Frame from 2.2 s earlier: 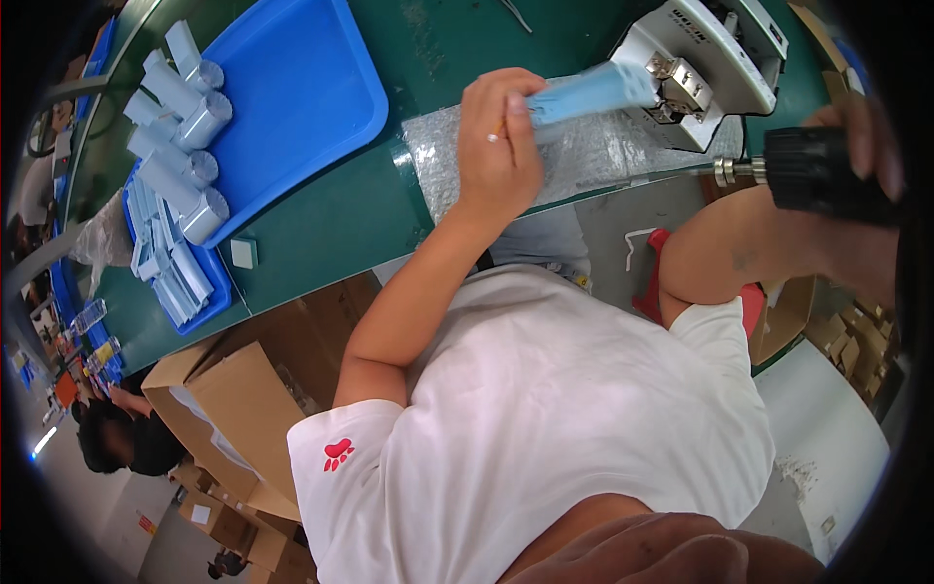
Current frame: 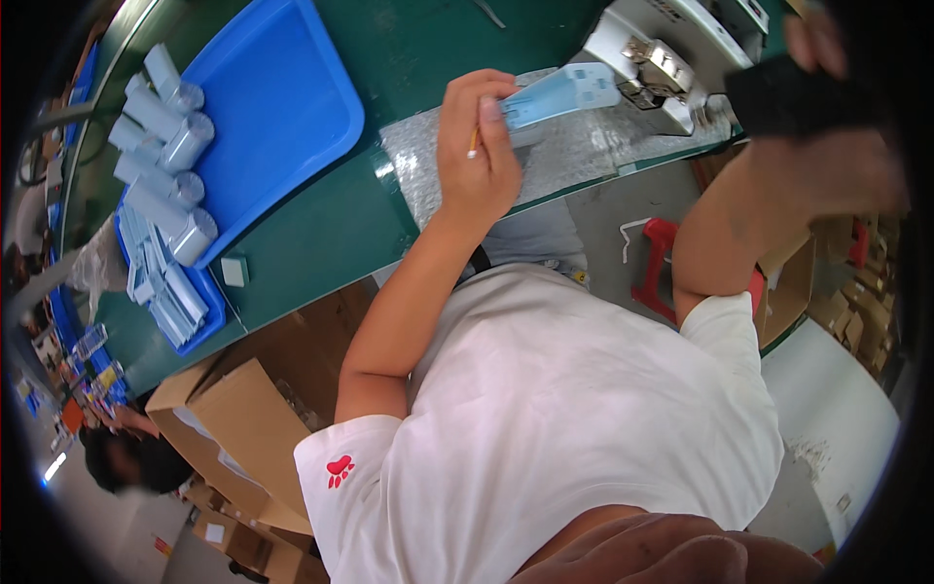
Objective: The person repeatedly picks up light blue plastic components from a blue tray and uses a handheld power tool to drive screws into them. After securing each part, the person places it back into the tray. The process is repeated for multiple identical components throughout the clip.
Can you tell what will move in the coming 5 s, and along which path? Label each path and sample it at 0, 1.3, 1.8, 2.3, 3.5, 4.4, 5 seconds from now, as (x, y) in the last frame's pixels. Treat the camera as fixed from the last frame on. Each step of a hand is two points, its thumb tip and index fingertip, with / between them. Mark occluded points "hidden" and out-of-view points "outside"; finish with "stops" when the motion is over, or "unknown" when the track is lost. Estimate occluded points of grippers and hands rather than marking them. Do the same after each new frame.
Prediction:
black electric screwdriver: (791, 99) (735, 95) (767, 87) (793, 82) (743, 81) (792, 70) (822, 66)
light blue plastic component: (543, 99) (547, 116) (543, 99) (551, 104) (555, 111) outside outside
light blue plastic component: (175, 223) (175, 223) (175, 223) (175, 223) (175, 223) (175, 223) (157, 198)
left hand: (493, 97)/(515, 95) (504, 102)/(523, 102) (497, 99)/(516, 95) (500, 100)/(521, 98) (509, 101)/(530, 99) outside (177, 192)/(152, 212)

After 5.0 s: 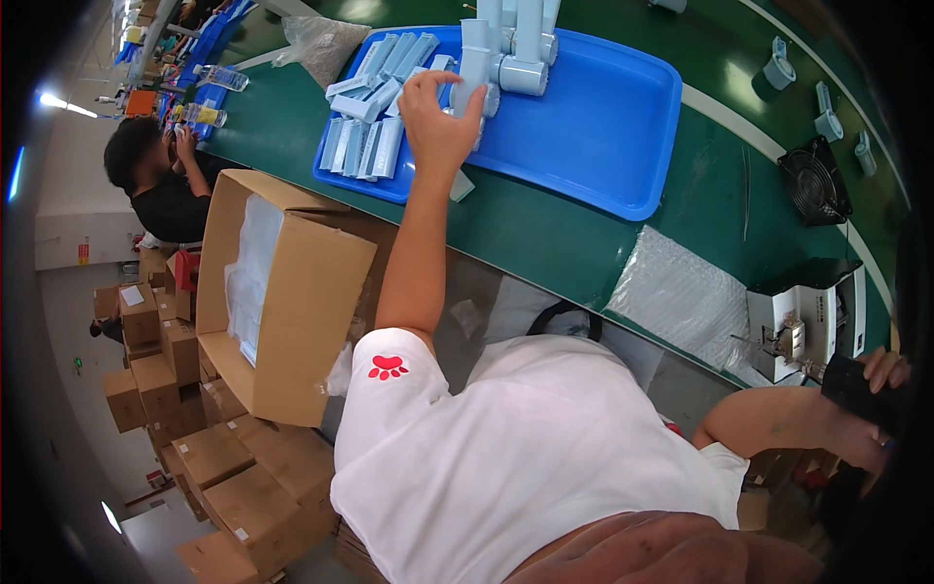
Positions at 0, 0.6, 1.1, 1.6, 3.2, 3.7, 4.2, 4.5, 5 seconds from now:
black electric screwdriver: (858, 388) (853, 419) (855, 377) (842, 394) hidden hidden (837, 370) (827, 349) (824, 352)
light blue plastic component: (473, 80) (419, 108) (721, 261) (736, 287) (736, 295) (728, 294) (729, 313) (732, 313) (736, 316)
left hand: (483, 94)/(452, 80) (447, 114)/(437, 104) (705, 274)/(705, 252) (724, 277)/(720, 263) (719, 274)/(712, 271) (712, 271)/(716, 275) (710, 281)/(713, 283) stops

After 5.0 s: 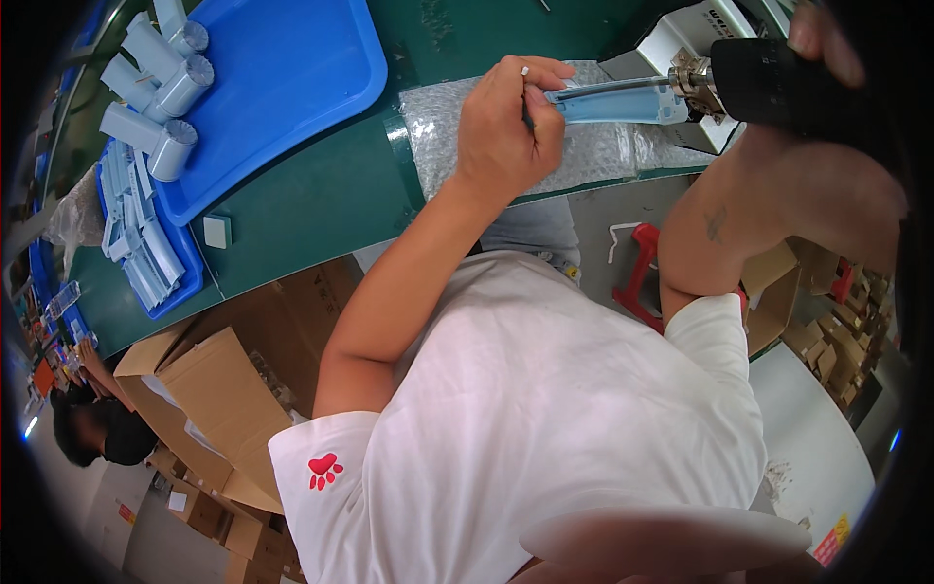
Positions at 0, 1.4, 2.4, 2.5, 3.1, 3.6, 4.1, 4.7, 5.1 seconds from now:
black electric screwdriver: (781, 88) (826, 143) (800, 109) (799, 110) (794, 135) (815, 125) (832, 117) (792, 101) (779, 96)
light blue plastic component: (606, 104) (605, 99) (595, 91) (594, 91) (589, 92) (604, 94) (604, 101) (599, 98) (596, 93)
left hand: (530, 86)/(547, 82) (517, 87)/(533, 79) (517, 84)/(539, 78) (518, 83)/(539, 78) (518, 84)/(534, 80) stops

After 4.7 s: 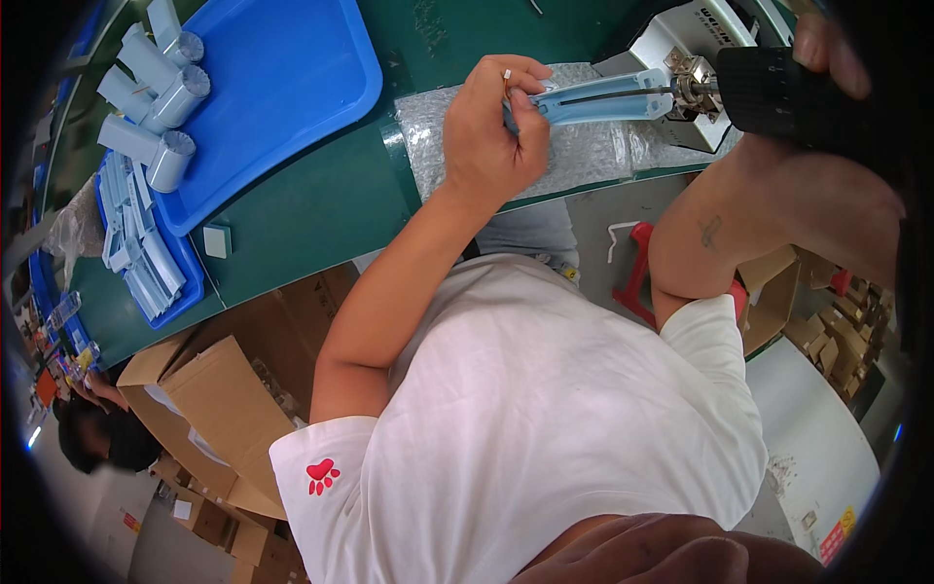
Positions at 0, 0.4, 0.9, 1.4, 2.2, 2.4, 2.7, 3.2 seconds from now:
black electric screwdriver: (785, 98) (772, 94) (792, 108) (857, 97) (873, 161) hidden (862, 125) (846, 194)
light blue plastic component: (149, 149) (149, 149) (149, 149) (149, 149) (171, 127) (142, 178) (306, 82) (550, 90)
left hand: (514, 90)/(528, 85) (514, 89)/(526, 85) (521, 92)/(532, 86) outside (146, 149)/(155, 141) (114, 206)/(128, 180) (234, 97)/(288, 67) (500, 52)/(522, 43)

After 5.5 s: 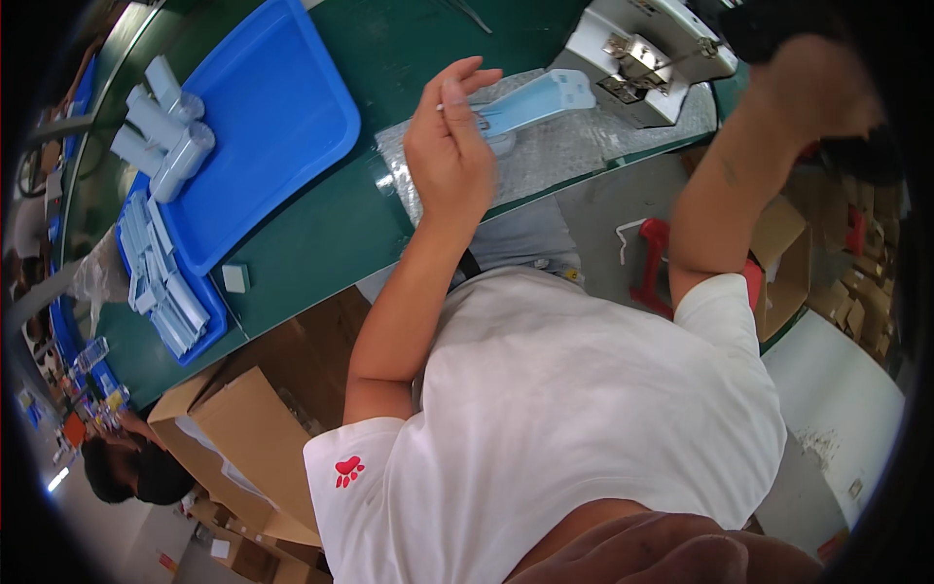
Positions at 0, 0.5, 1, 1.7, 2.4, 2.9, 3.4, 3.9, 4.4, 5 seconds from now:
black electric screwdriver: hidden (695, 37) (679, 51) (783, 49) (769, 63) (760, 72) (681, 48) (684, 53) (716, 76) (708, 87)
left hand: (449, 82)/(474, 65) (447, 89)/(469, 69) (445, 94)/(474, 78) (446, 87)/(467, 71) (436, 92)/(471, 99) (455, 95)/(498, 108) (449, 103)/(497, 109) (452, 96)/(503, 113) (454, 99)/(502, 110) (449, 100)/(495, 113)

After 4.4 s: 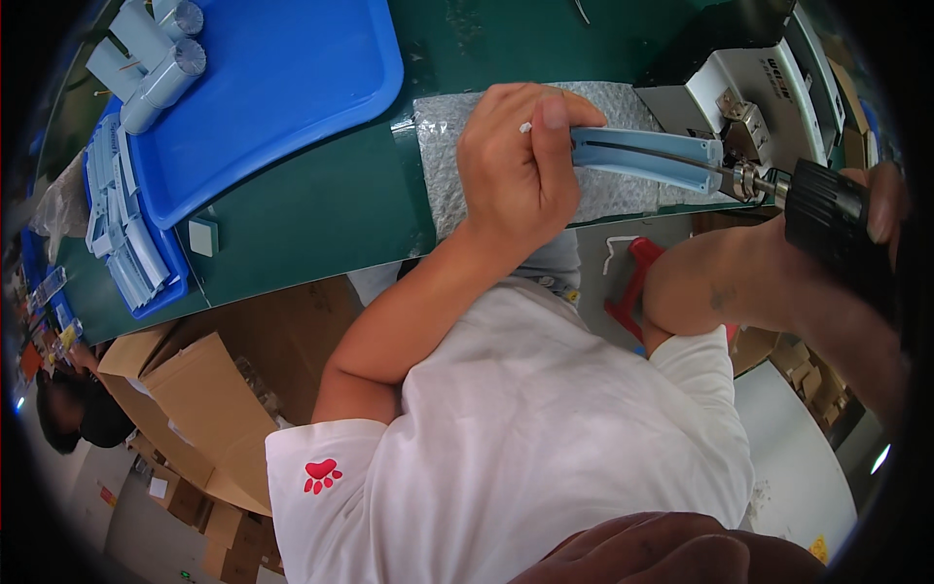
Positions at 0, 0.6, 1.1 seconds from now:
light blue plastic component: (636, 155) (632, 149) outside
left hand: (557, 99)/(588, 123) (542, 93)/(575, 122) outside

